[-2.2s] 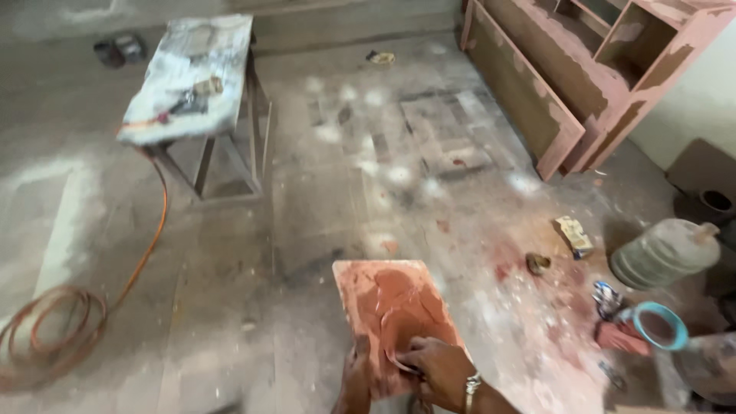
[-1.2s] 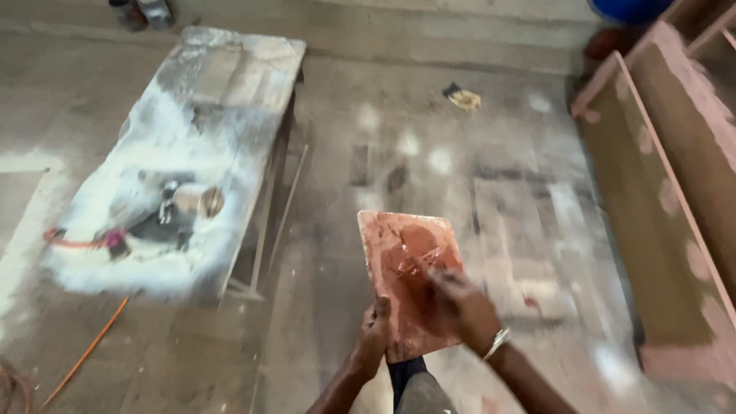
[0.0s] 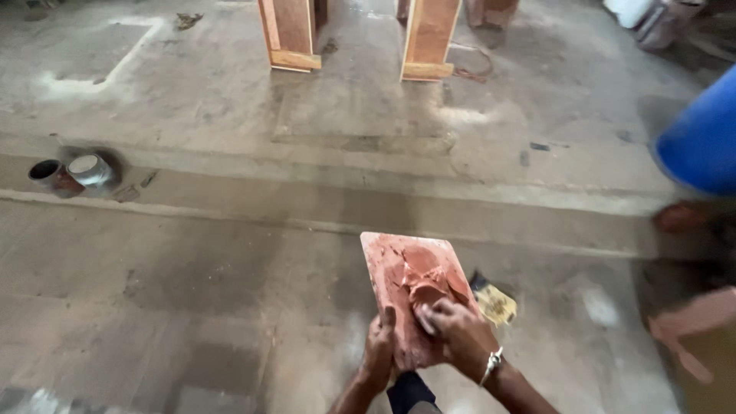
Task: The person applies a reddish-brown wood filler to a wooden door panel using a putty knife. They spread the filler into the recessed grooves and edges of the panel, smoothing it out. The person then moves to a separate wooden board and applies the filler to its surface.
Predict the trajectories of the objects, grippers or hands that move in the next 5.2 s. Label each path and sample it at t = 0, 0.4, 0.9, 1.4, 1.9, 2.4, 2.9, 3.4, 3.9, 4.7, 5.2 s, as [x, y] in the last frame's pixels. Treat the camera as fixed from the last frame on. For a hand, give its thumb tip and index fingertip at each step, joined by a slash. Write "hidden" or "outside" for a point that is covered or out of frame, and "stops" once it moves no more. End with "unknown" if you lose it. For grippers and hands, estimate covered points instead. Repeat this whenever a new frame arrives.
square mixing board with reddish filler: [419, 297] [398, 145] [383, 36] outside outside outside outside stops
flat metal putty knife: [423, 315] [417, 139] [384, 16] outside outside outside outside outside outside outside outside
left hand: [386, 307]/[401, 318] [379, 144]/[388, 160] [370, 28]/[377, 39] outside outside outside outside outside outside outside outside
right hand: [434, 325]/[418, 308] [424, 142]/[418, 136] [390, 16]/[382, 12] outside outside outside outside outside outside outside outside

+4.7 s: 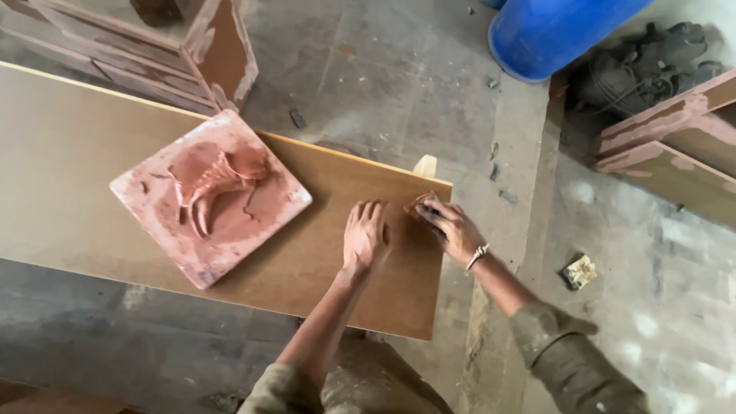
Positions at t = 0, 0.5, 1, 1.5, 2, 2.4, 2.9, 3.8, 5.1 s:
flat metal putty knife: [423, 208] [434, 192] [428, 186] [416, 200] [428, 241] [417, 203] [414, 281] [432, 286] [433, 269]
left hand: [385, 226]/[385, 201] [378, 221]/[375, 194] [375, 218]/[374, 193] [376, 220]/[376, 195] [374, 220]/[373, 195] [373, 216]/[373, 193] [369, 236]/[363, 211] [363, 250]/[358, 225] [366, 254]/[365, 230]
right hand: [434, 225]/[420, 207] [445, 194]/[429, 190] [443, 193]/[427, 185] [429, 206]/[413, 202] [445, 255]/[428, 252] [429, 208]/[417, 199] [432, 290]/[416, 281] [442, 293]/[432, 290] [448, 268]/[434, 263]

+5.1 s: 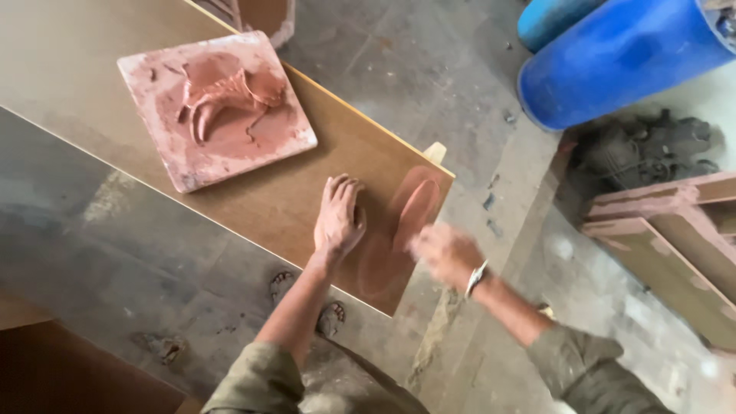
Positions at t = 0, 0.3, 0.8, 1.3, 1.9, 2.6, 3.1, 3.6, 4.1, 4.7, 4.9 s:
flat metal putty knife: [415, 245] [425, 181] [391, 271] [170, 85] outside outside outside outside outside outside outside
left hand: [354, 209]/[361, 184] [353, 206]/[360, 181] [343, 220]/[345, 191] outside outside outside outside outside outside outside outside
right hand: [430, 248]/[418, 240] [431, 184]/[419, 177] [402, 269]/[394, 268] [179, 98]/[173, 83] outside outside outside outside outside outside outside

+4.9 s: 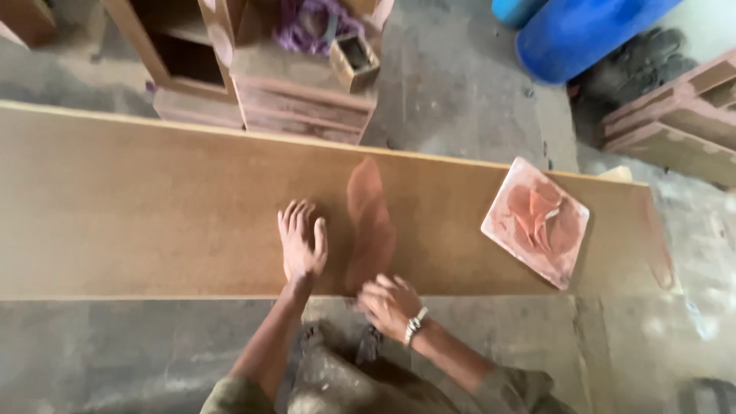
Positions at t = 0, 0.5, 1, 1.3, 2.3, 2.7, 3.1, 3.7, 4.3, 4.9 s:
flat metal putty knife: [361, 302] [569, 242] [569, 227] [546, 250] [549, 233] [459, 229] [257, 212] outside outside outside
left hand: [322, 219]/[311, 202] [477, 252]/[474, 228] [506, 259]/[503, 238] [505, 257]/[503, 237] [498, 262]/[500, 236] [322, 260]/[319, 232] [63, 280]/[47, 250] outside outside outside
right hand: [375, 301]/[366, 299] [581, 253]/[574, 238] [571, 240]/[561, 231] [560, 254]/[548, 251] [553, 247]/[543, 240] [467, 231]/[467, 221] [265, 213]/[262, 199] outside outside outside

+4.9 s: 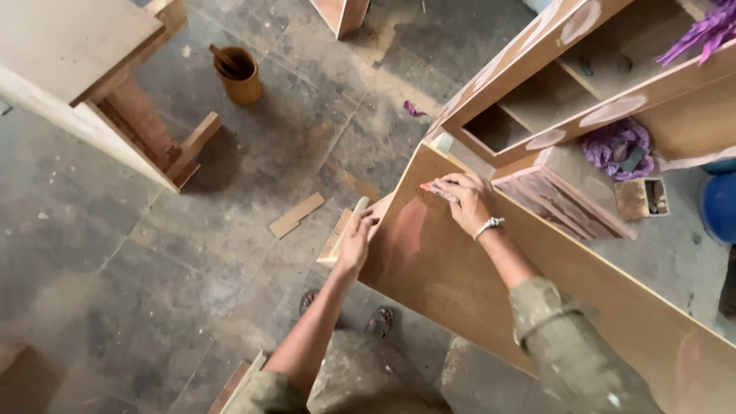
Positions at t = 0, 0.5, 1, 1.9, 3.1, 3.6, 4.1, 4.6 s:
flat metal putty knife: [437, 190] [454, 174] [452, 168] [392, 271] [442, 260] [531, 197] [463, 167] [453, 164]
left hand: [368, 218]/[373, 208] [393, 202]/[393, 191] [390, 199]/[392, 190] [353, 192]/[376, 188] [378, 203]/[382, 203] [473, 243]/[468, 217] [482, 236]/[464, 218] [488, 236]/[469, 218]
right hand: [452, 193]/[434, 181] [463, 187]/[454, 177] [462, 176]/[443, 163] [398, 272]/[392, 267] [458, 269]/[444, 264] [537, 199]/[529, 191] [474, 164]/[458, 160] [462, 166]/[449, 159]

